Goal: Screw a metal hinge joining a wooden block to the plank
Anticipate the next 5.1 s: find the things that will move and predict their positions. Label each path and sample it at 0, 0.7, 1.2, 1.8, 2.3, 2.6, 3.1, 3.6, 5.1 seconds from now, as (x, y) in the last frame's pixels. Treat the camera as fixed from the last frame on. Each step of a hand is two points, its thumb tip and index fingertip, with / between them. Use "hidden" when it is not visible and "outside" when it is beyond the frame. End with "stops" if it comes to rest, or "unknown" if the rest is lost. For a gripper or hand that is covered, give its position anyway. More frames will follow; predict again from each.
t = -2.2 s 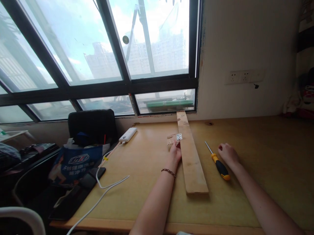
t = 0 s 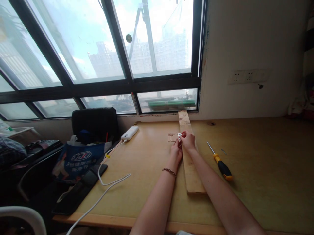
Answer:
small screw: (224, 151) (224, 151) (220, 146) (216, 141) (185, 135) hidden hidden hidden hidden
left hand: (178, 139)/(181, 137) (178, 139)/(181, 138) (179, 139)/(181, 139) (178, 139)/(181, 139) (178, 139)/(181, 138) (178, 139)/(181, 138) (178, 138)/(181, 138) (179, 140)/(180, 138) (178, 148)/(179, 149)
right hand: (181, 136)/(181, 134) (196, 124)/(196, 126) (219, 147)/(222, 148) (215, 140)/(215, 141) (184, 135)/(187, 132) (185, 136)/(187, 131) (183, 137)/(183, 134) (183, 137)/(182, 135) (204, 144)/(205, 141)

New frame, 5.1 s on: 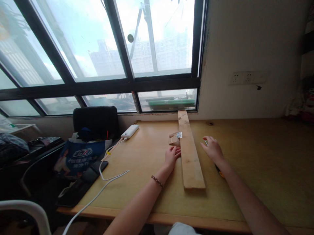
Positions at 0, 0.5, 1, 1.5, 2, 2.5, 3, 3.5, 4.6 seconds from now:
yellow and black screwdriver: (218, 169) (214, 161) (189, 171) (150, 134) (162, 139) stops
left hand: (176, 146)/(177, 147) (187, 156)/(193, 151) (192, 161)/(192, 161) (153, 129)/(155, 127) (164, 135)/(166, 136) (167, 138)/(164, 140) stops
right hand: (202, 143)/(203, 140) (209, 153)/(212, 158) (192, 163)/(189, 170) (177, 143)/(179, 126) (175, 142)/(176, 130) (177, 140)/(177, 128) (178, 134)/(176, 132) (178, 134)/(177, 134) (177, 135)/(177, 134)

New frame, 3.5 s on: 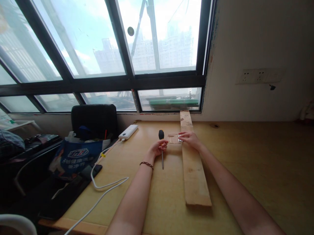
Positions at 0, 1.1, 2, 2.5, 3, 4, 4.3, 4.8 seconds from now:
yellow and black screwdriver: (162, 146) (162, 145) (156, 143) (161, 116) (166, 116) (168, 117) (169, 118) (172, 118)
left hand: (168, 142)/(164, 143) (168, 142)/(163, 143) (159, 135)/(158, 139) (166, 106)/(164, 115) (169, 107)/(169, 116) (171, 110)/(170, 116) (174, 111)/(172, 116) (179, 113)/(175, 118)
right hand: (179, 138)/(178, 137) (179, 138)/(179, 137) (178, 144)/(179, 133) stops

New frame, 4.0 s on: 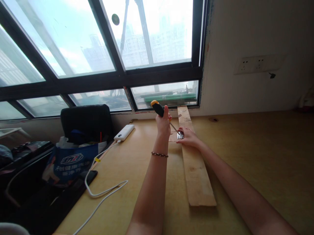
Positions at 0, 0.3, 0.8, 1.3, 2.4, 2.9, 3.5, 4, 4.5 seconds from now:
yellow and black screwdriver: (163, 115) (165, 115) (169, 115) (169, 115) (169, 115) (176, 114) (172, 115) (173, 117) (175, 115)
left hand: (167, 106)/(167, 113) (170, 107)/(168, 113) (176, 109)/(172, 114) (177, 115)/(168, 118) (177, 111)/(173, 114) (181, 115)/(178, 111) (181, 115)/(174, 114) (184, 120)/(176, 119) (181, 120)/(174, 114)

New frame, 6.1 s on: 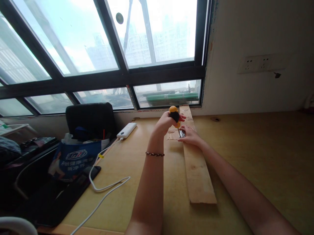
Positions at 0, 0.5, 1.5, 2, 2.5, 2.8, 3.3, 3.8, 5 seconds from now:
yellow and black screwdriver: (176, 119) (170, 115) (169, 115) (169, 116) (169, 116) (167, 116) (167, 114) (171, 115) (173, 116)
left hand: (178, 124)/(182, 119) (173, 118)/(174, 113) (173, 119)/(173, 112) (172, 120)/(173, 114) (172, 120)/(172, 115) (171, 120)/(171, 114) (171, 118)/(169, 112) (174, 118)/(173, 112) (178, 119)/(176, 113)
right hand: (178, 141)/(179, 129) (179, 141)/(180, 129) (178, 141)/(180, 129) (179, 141)/(180, 129) (179, 141)/(180, 129) (179, 141)/(179, 130) (186, 138)/(188, 125) (185, 137)/(187, 127) (185, 137)/(187, 127)

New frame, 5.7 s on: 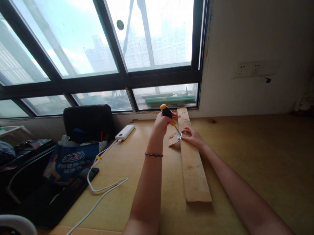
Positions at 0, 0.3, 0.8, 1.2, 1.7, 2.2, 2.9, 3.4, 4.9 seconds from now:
yellow and black screwdriver: (170, 117) (170, 117) (171, 118) (171, 117) (172, 118) (174, 118) (173, 118) (178, 118) (179, 119)
left hand: (175, 120)/(173, 115) (174, 121)/(174, 115) (176, 122)/(176, 116) (175, 121)/(175, 115) (176, 121)/(176, 116) (182, 122)/(176, 116) (179, 120)/(173, 114) (186, 121)/(176, 114) (189, 121)/(179, 110)

